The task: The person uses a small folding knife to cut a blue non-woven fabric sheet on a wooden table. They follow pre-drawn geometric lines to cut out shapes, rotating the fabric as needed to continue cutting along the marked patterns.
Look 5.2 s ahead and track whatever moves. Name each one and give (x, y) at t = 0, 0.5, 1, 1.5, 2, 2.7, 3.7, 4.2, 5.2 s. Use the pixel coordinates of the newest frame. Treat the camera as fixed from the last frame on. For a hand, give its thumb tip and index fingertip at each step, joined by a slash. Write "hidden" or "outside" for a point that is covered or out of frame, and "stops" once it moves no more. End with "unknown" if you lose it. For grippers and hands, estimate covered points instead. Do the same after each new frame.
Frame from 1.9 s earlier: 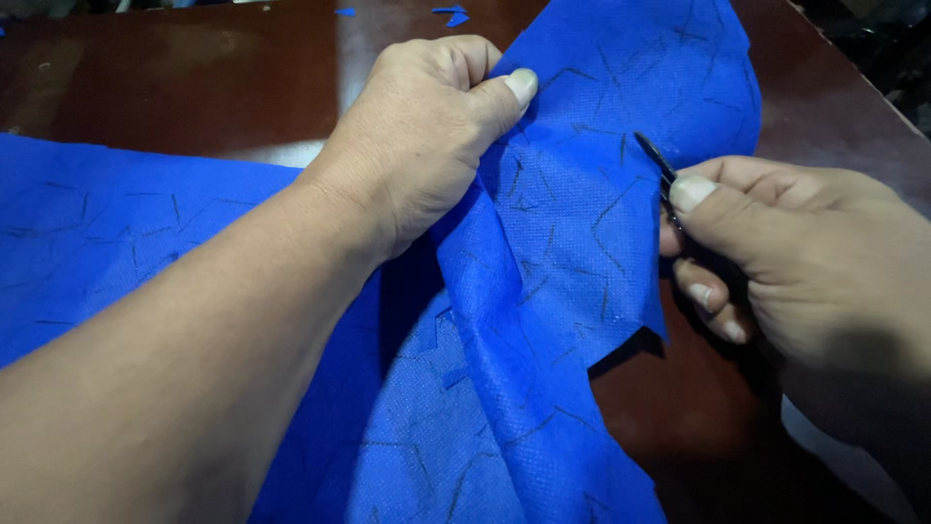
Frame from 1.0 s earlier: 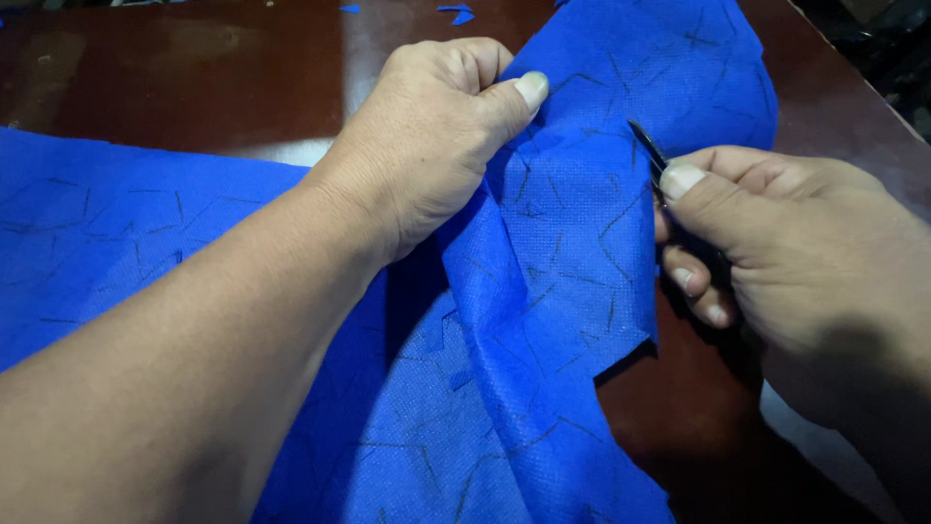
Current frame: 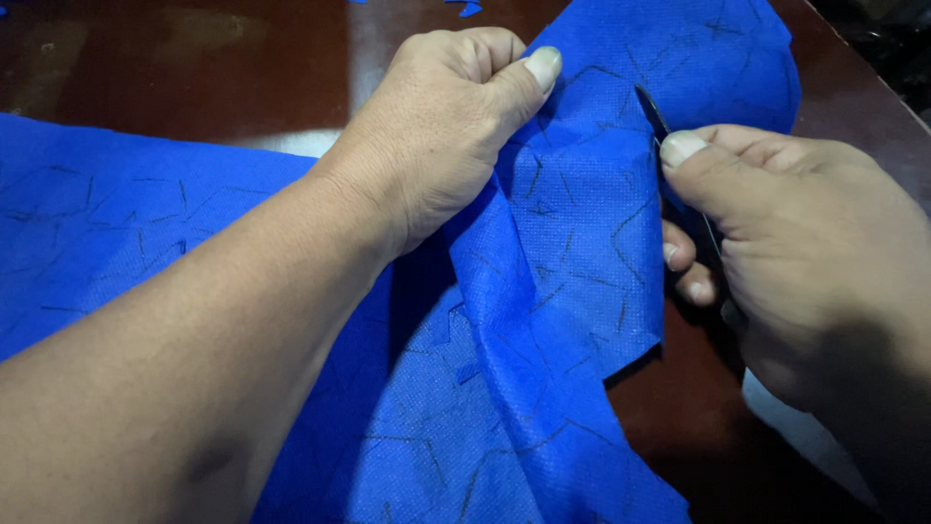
black folding cutting tool: (665, 143) (658, 132) (652, 128) (657, 136) (724, 186) (849, 505) (735, 515) outside outside
large blue fabric sheet: (425, 327) (426, 328) (426, 329) (424, 327) (365, 436) outside outside outside outside
left hand: (558, 55)/(511, 117) (558, 57)/(511, 119) (557, 62)/(515, 121) (563, 79)/(521, 135) (610, 97)/(536, 195) (596, 394)/outside (527, 434)/outside (517, 437)/outside (505, 454)/outside
right hand: (660, 137)/(661, 192) (650, 132)/(654, 188) (646, 131)/(642, 181) (651, 137)/(637, 178) (726, 204)/(697, 253) (833, 498)/outside (744, 523)/outside outside (741, 518)/outside

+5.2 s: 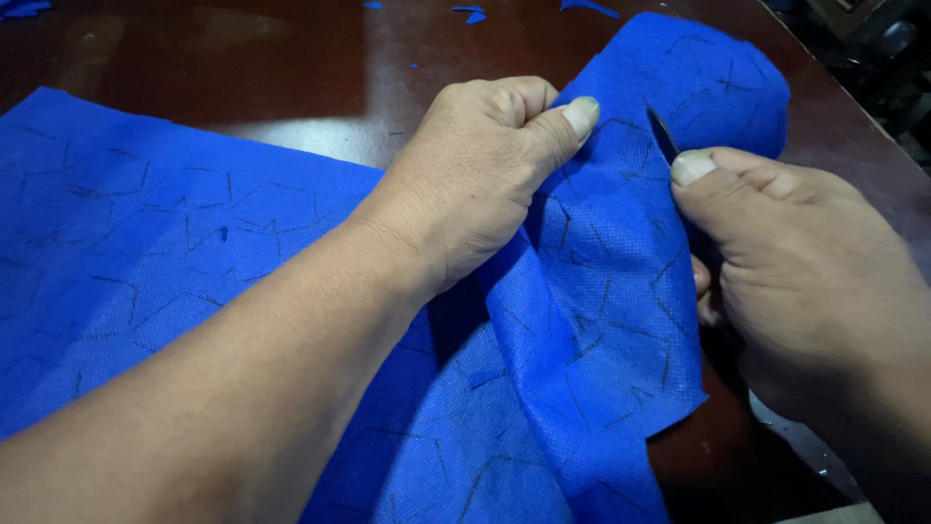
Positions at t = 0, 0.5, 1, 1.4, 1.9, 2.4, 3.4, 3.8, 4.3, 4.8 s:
black folding cutting tool: (671, 153) (672, 146) (658, 141) (646, 135) (635, 132) (643, 152) (843, 111) (779, 141) (819, 113) (711, 143)
large blue fabric sheet: (429, 342) (427, 342) (420, 343) (413, 341) (406, 340) (391, 317) (341, 294) (343, 286) (384, 233) (282, 228)
small blue fabric piece: hidden hidden hidden hidden hidden (700, 108) (757, 116) (745, 102) (787, 77) (635, 116)
left hand: (599, 107)/(527, 152) (599, 111)/(528, 158) (594, 115)/(536, 162) (602, 124)/(549, 169) (607, 134)/(560, 177) (594, 126)/(564, 167) (560, 281)/(513, 245) (557, 312)/(498, 262) (567, 245)/(522, 167) (564, 174)/(565, 132)
right hand: (676, 163)/(689, 230) (677, 152)/(682, 221) (658, 151)/(675, 220) (648, 142)/(662, 211) (645, 154)/(645, 198) (646, 153)/(664, 199) (763, 131)/(779, 113) (735, 159)/(753, 151) (804, 131)/(802, 123) (666, 165)/(669, 150)

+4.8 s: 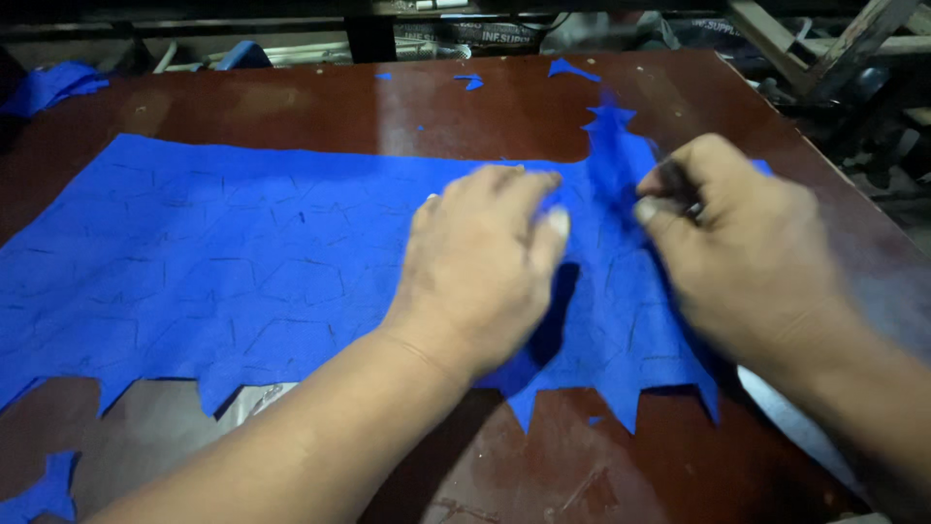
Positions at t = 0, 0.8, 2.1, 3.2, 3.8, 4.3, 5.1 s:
black folding cutting tool: (684, 189) (640, 173) (668, 133) (586, 163) (581, 160) (570, 164) (570, 152)
small blue fabric piece: (618, 167) (458, 165) (437, 191) (525, 85) (508, 110) (390, 147) (424, 132)
left hand: (560, 218)/(559, 183) (380, 146)/(379, 167) (423, 188)/(413, 163) (395, 139)/(393, 163) (391, 184)/(334, 106) (386, 160)/(405, 147) (388, 180)/(384, 163)
right hand: (647, 208)/(649, 195) (587, 191)/(567, 167) (613, 141)/(598, 137) (529, 121)/(548, 117) (520, 143)/(558, 142) (519, 135)/(501, 142) (510, 134)/(531, 85)

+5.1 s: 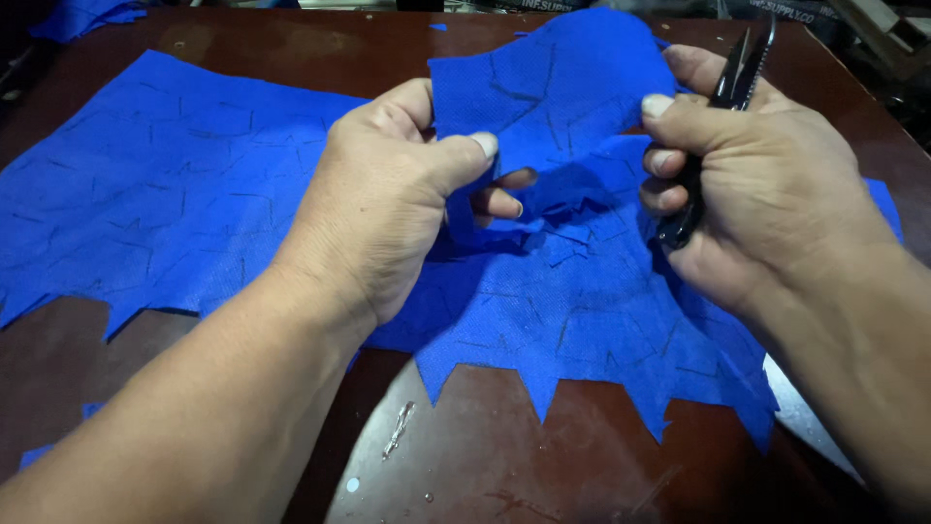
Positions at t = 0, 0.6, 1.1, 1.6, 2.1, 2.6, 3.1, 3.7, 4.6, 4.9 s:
black folding cutting tool: (713, 138) (741, 167) (736, 200) (745, 170) (754, 170) (749, 180) (730, 178) (757, 181) (768, 185) (762, 187)
small blue fabric piece: (545, 95) (604, 150) (603, 154) (610, 155) (575, 149) (598, 134) (617, 178) (623, 130) (610, 134) (606, 132)
left hand: (499, 142)/(498, 122) (607, 192)/(604, 182) (573, 205)/(591, 190) (543, 103)/(477, 75) (514, 137)/(419, 58) (567, 153)/(545, 138) (574, 207)/(598, 167) (506, 137)/(477, 96) (488, 126)/(448, 69) (481, 122)/(436, 62)
right hand: (643, 108)/(676, 54) (653, 168)/(662, 125) (721, 103)/(693, 159) (666, 169)/(691, 140) (655, 175)/(684, 140) (663, 163)/(702, 153) (644, 168)/(685, 163) (685, 152)/(708, 150) (703, 150)/(750, 157) (688, 165)/(747, 161)

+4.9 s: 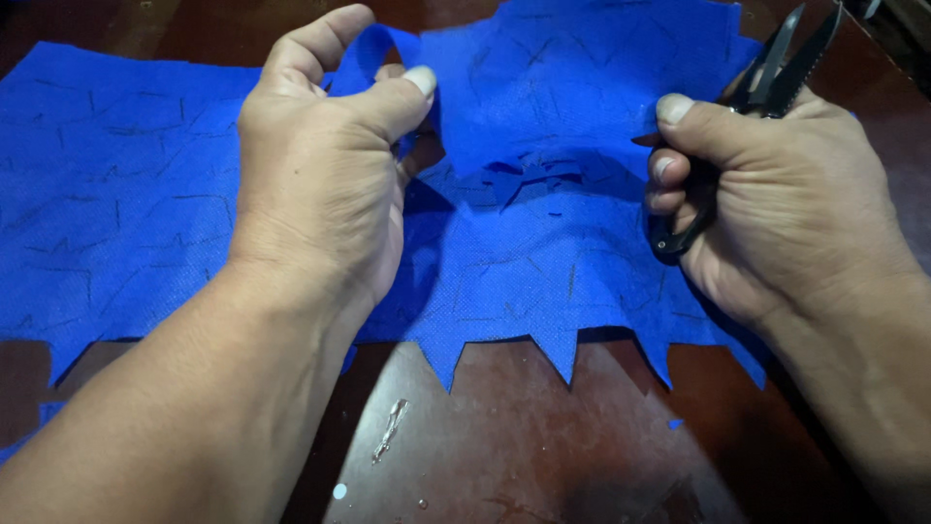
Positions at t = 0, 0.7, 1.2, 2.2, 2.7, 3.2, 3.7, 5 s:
black folding cutting tool: (732, 128) (732, 128) (733, 128) (750, 124) (786, 115) (786, 120) (788, 120) (778, 122)
small blue fabric piece: (567, 80) (559, 62) (560, 58) (567, 64) (560, 69) (556, 72) (550, 79) (543, 89)
left hand: (428, 78)/(368, 8) (469, 116)/(412, 16) (455, 103)/(343, 7) (468, 85)/(450, 99) (439, 86)/(443, 66) (433, 90)/(438, 63) (430, 83)/(429, 57) (443, 93)/(435, 55)
right hand: (655, 110)/(715, 101) (662, 104)/(716, 101) (667, 102)/(716, 102) (690, 82)/(720, 96) (682, 104)/(728, 80) (696, 104)/(726, 88) (704, 105)/(712, 98) (687, 117)/(705, 101)

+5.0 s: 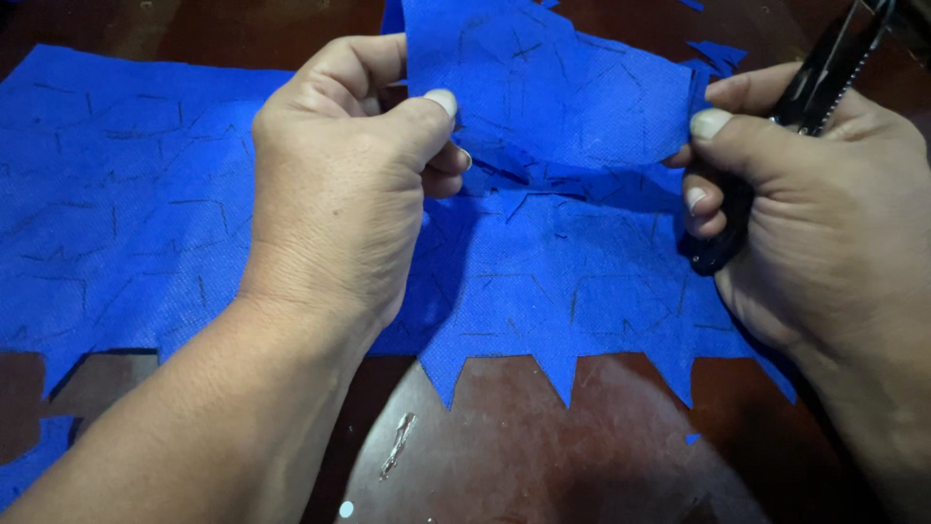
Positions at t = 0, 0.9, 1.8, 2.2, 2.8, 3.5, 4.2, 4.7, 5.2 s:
black folding cutting tool: (793, 124) (795, 122) (807, 127) (796, 126) (785, 125) (786, 129) (758, 129) (737, 157) (710, 149)
small blue fabric piece: (550, 90) (509, 137) (545, 120) (530, 111) (564, 88) (557, 95) (554, 107) (565, 178) (567, 178)
left hand: (447, 95)/(439, 56) (424, 137)/(443, 76) (459, 104)/(469, 65) (436, 156)/(460, 46) (465, 73)/(450, 100) (452, 103)/(453, 81) (436, 83)/(448, 63) (449, 86)/(476, 63) (468, 86)/(476, 77)
right hand: (697, 119)/(717, 102) (691, 154)/(706, 102) (714, 138)/(710, 77) (691, 113)/(707, 83) (709, 93)/(730, 114) (699, 116)/(710, 96) (674, 124)/(689, 124) (694, 94)/(632, 140) (612, 188)/(625, 167)

